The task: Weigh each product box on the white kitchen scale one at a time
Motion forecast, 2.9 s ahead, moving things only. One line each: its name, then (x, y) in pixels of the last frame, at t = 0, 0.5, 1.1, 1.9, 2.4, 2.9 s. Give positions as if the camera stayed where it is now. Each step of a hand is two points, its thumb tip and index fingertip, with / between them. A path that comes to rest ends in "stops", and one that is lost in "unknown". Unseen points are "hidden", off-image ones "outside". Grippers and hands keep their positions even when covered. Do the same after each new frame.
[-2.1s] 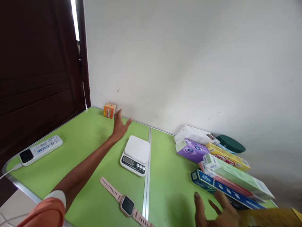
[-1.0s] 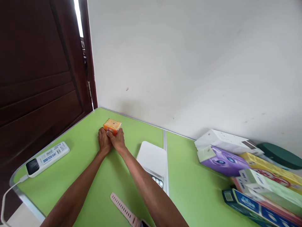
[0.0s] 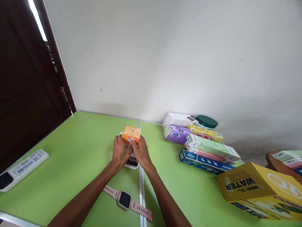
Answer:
small orange box: (131, 135) (131, 137) (131, 137) (130, 134) (177, 149) (218, 169)
left hand: (131, 145)/(125, 138) (112, 131)/(112, 128) (110, 132)/(115, 131) unknown

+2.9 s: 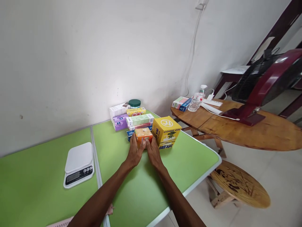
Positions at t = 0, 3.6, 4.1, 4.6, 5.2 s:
left hand: (144, 141)/(136, 131) (47, 161)/(64, 158) (50, 160)/(64, 159) (51, 160)/(66, 159) (71, 160)/(47, 155)

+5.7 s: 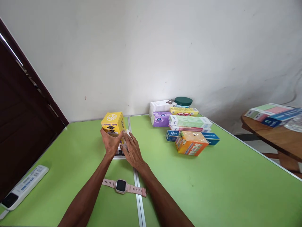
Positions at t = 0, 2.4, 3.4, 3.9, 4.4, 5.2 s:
small orange box: (192, 143) (193, 144) (119, 130) stops
right hand: (121, 146)/(122, 133) (183, 154)/(194, 152) (120, 140)/(123, 129) (121, 140)/(125, 130) unknown

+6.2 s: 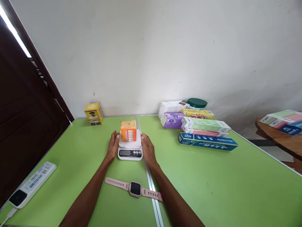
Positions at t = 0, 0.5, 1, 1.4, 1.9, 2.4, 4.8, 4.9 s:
small orange box: (128, 131) (125, 126) (109, 119) (110, 119) (107, 115) stops
blue toothpaste box: (208, 141) (208, 141) (208, 141) (208, 141) (208, 141) (208, 141) (208, 141) (130, 135)
left hand: (118, 135)/(116, 130) (126, 131)/(120, 123) (110, 124)/(105, 119) (109, 124)/(105, 122) (113, 123)/(104, 115) (156, 130)/(151, 119) unknown
right hand: (142, 137)/(139, 134) (123, 129)/(125, 125) (110, 123)/(110, 120) (110, 123)/(112, 122) (112, 121)/(113, 118) (228, 140)/(236, 140) (154, 139)/(152, 135) (151, 140)/(151, 134)

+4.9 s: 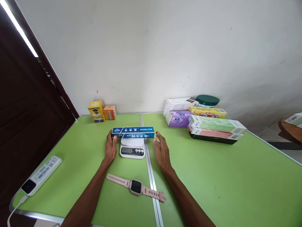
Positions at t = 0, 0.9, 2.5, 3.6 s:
blue toothpaste box: (133, 132) (97, 131) (99, 121) (99, 121)
light green toothpaste box: (217, 124) (217, 124) (217, 124) (209, 132)
left hand: (115, 135)/(112, 130) (89, 130)/(80, 132) unknown
right hand: (154, 138)/(155, 132) (106, 127)/(109, 128) (260, 141)/(261, 145) (248, 140)/(222, 135)

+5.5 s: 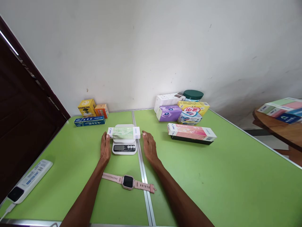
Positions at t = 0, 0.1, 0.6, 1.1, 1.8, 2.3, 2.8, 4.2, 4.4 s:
light green toothpaste box: (124, 132) (124, 132) (122, 133) (91, 118) (88, 117) stops
pink toothpaste box: (191, 132) (191, 132) (191, 132) (191, 132) (191, 132) (191, 132) (190, 130) (124, 130) (124, 130)
left hand: (106, 135)/(106, 131) (107, 134)/(106, 131) (116, 137)/(107, 131) (86, 120)/(77, 119) (84, 117)/(72, 118) (162, 134)/(153, 122) (181, 129)/(169, 120) (103, 131)/(107, 129) (103, 131)/(107, 130)
right hand: (145, 133)/(139, 133) (145, 133)/(140, 132) (138, 137)/(135, 130) unknown

